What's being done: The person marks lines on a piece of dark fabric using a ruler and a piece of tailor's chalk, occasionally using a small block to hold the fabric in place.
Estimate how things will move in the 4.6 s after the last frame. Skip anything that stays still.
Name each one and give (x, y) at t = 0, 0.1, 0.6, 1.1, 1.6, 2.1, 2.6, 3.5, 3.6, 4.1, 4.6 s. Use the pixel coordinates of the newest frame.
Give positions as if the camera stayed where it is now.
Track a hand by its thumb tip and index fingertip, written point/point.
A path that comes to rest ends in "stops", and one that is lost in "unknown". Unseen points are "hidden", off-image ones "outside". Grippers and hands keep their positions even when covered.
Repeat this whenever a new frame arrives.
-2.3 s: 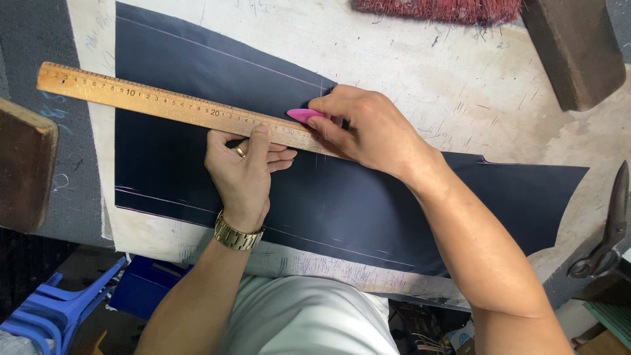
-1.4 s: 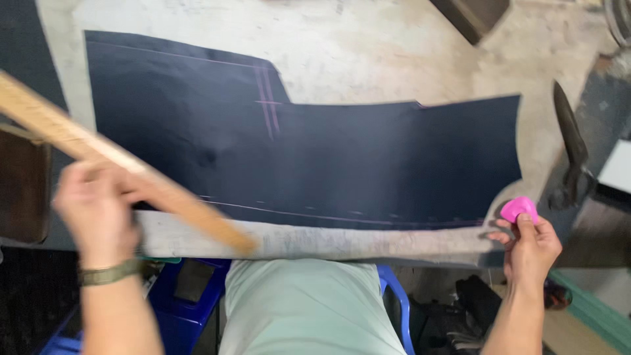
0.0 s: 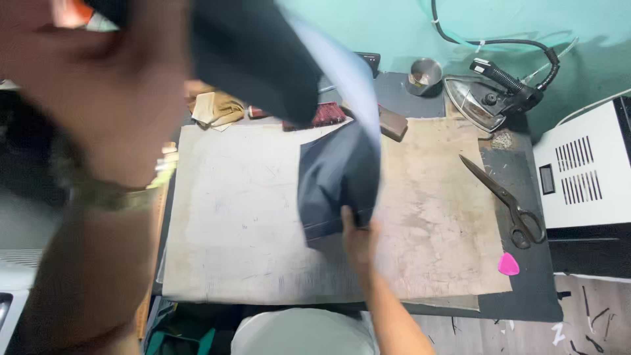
dark navy fabric piece: (320, 99) (265, 113) (317, 254) (322, 221) (317, 206) (318, 216) (310, 213) stops
right hand: (347, 215)/(365, 210) (392, 231)/(393, 209) (466, 216)/(476, 202) (469, 200)/(486, 197) (451, 235)/(465, 227) (461, 266)/(482, 258) (424, 251)/(435, 234) (472, 266)/(481, 260) (483, 266)/(492, 259) (497, 260)/(499, 252) (507, 273)/(520, 260)

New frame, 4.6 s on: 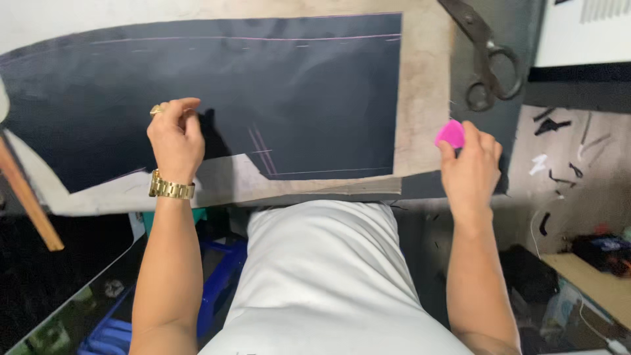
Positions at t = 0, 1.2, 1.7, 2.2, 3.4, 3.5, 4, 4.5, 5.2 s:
pink tailor's chalk: (451, 134) (368, 123) (359, 119) (349, 120) (362, 115) (362, 115) (365, 118) (368, 118) (233, 118)
left hand: (192, 114)/(202, 106) (176, 151)/(181, 143) (119, 150)/(127, 135) (219, 139)/(226, 139) (210, 130)/(226, 115) (211, 129)/(226, 114) (211, 131)/(214, 117) (88, 148)/(91, 140) (54, 133)/(54, 130)
right hand: (443, 145)/(466, 124) (355, 126)/(359, 129) (345, 120)/(344, 124) (335, 123)/(339, 124) (348, 116)/(352, 118) (348, 116)/(351, 119) (349, 121)/(355, 122) (354, 120)/(357, 124) (215, 120)/(220, 121)

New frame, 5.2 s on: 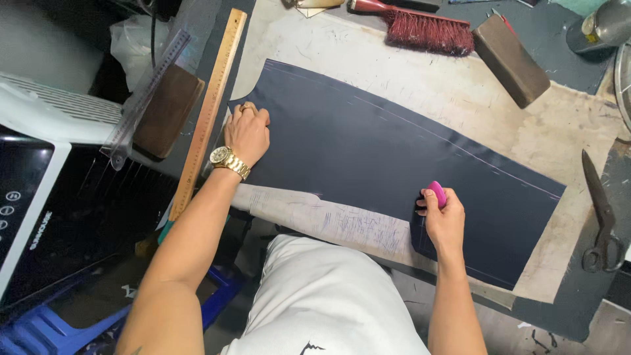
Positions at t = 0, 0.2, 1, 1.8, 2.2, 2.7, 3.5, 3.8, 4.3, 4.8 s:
pink tailor's chalk: (438, 194) (437, 194) (437, 192) (438, 190) (437, 189) (439, 187) (449, 194) (449, 196) (460, 199) (483, 216)
brown rectangular weight block: (166, 111) (166, 111) (166, 111) (166, 111) (166, 111) (166, 111) (166, 111) (166, 111) (166, 111) (171, 97)
left hand: (263, 127)/(264, 125) (261, 119)/(264, 116) (251, 105)/(243, 100) (290, 141)/(286, 134) (292, 150)/(291, 146) (277, 156)/(281, 150) (318, 193)/(318, 192) (317, 187)/(325, 184) (266, 143)/(279, 134) (189, 118)/(169, 92)
right hand: (429, 190)/(426, 191) (429, 189)/(425, 191) (431, 188)/(426, 190) (431, 187)/(426, 189) (431, 186)/(427, 189) (431, 184)/(428, 187) (441, 193)/(440, 194) (442, 194)/(439, 196) (453, 196)/(449, 197) (476, 213)/(471, 214)

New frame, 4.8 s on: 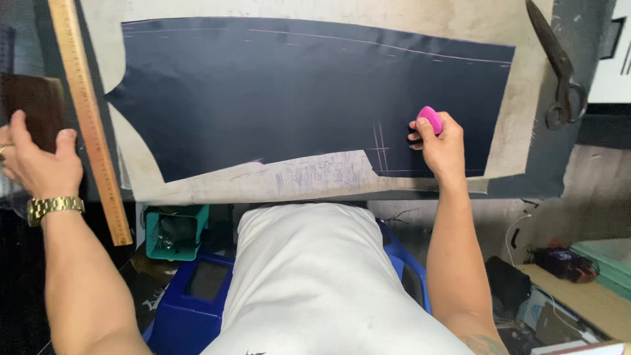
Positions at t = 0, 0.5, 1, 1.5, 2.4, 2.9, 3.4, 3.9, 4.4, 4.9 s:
pink tailor's chalk: (430, 120) (424, 118) (425, 123) (379, 115) (381, 112) (406, 110) (407, 112) (411, 115) (447, 124) (442, 122)
brown rectangular weight block: (36, 116) (241, 101) (280, 91) (305, 82) (301, 84) (340, 78) (342, 70) (339, 74) (312, 74) (301, 75)
left hand: (69, 133)/(19, 114) (251, 127)/(236, 100) (285, 119)/(280, 89) (308, 111)/(305, 80) (305, 113)/(300, 81) (338, 106)/(333, 70) (337, 99)/(335, 63) (337, 104)/(336, 67) (316, 105)/(313, 72) (309, 106)/(307, 73)
right hand: (422, 119)/(419, 122) (416, 116)/(411, 121) (418, 123)/(414, 127) (377, 121)/(378, 125) (377, 118)/(378, 120) (398, 112)/(402, 121) (399, 113)/(405, 122) (404, 117)/(410, 126) (440, 124)/(437, 128) (439, 123)/(436, 129)

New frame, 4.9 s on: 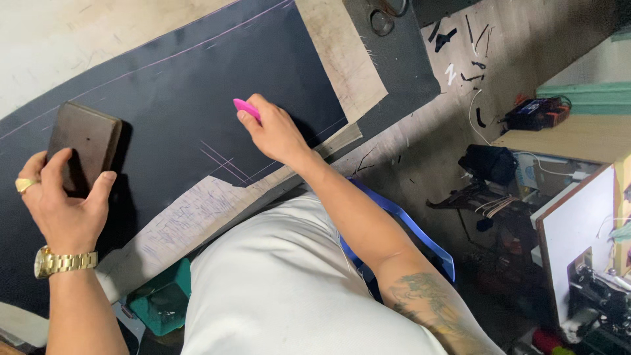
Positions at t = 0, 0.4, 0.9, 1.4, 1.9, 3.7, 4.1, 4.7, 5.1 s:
pink tailor's chalk: (246, 108) (235, 109) (241, 102) (256, 30) (281, 14) (260, 132) (264, 123) (257, 113) (243, 106)
brown rectangular weight block: (83, 148) (75, 154) (73, 157) (77, 159) (72, 157) (37, 169) (37, 169) hidden hidden
clear plastic ruler: outside outside outside outside outside outside outside (122, 287) (153, 284)
left hand: (109, 175)/(68, 152) (103, 177)/(62, 157) (103, 182)/(60, 160) (108, 184)/(64, 162) (101, 178)/(57, 160) outside unknown
right hand: (241, 113)/(249, 117) (234, 114)/(245, 120) (238, 106)/(250, 113) (247, 34)/(260, 45) (273, 17)/(273, 7) (252, 135)/(256, 136) (256, 125)/(262, 131) (253, 117)/(257, 121) (244, 108)/(246, 108)

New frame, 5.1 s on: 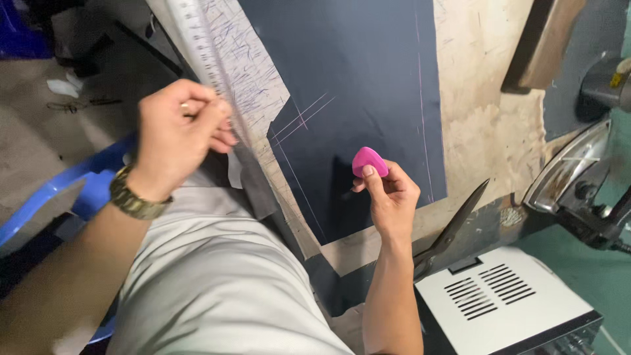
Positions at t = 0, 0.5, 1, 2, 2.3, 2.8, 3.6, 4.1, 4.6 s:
pink tailor's chalk: (369, 163) (342, 125) (327, 117) (309, 106) (322, 142) (378, 170) (333, 123) stops
clear plastic ruler: (215, 84) (280, 96) (282, 95) (281, 97) (283, 99) (240, 100) (268, 141) stops
left hand: (226, 105)/(222, 101) (293, 117)/(286, 115) (293, 117)/(286, 114) (292, 115)/(285, 114) (295, 112)/(282, 116) (225, 117)/(229, 100) (245, 158)/(252, 128) stops
right hand: (368, 165)/(365, 164) (341, 132)/(343, 126) (329, 123)/(337, 108) (312, 111)/(319, 93) (324, 150)/(326, 139) (378, 175)/(388, 166) (335, 131)/(343, 116) stops

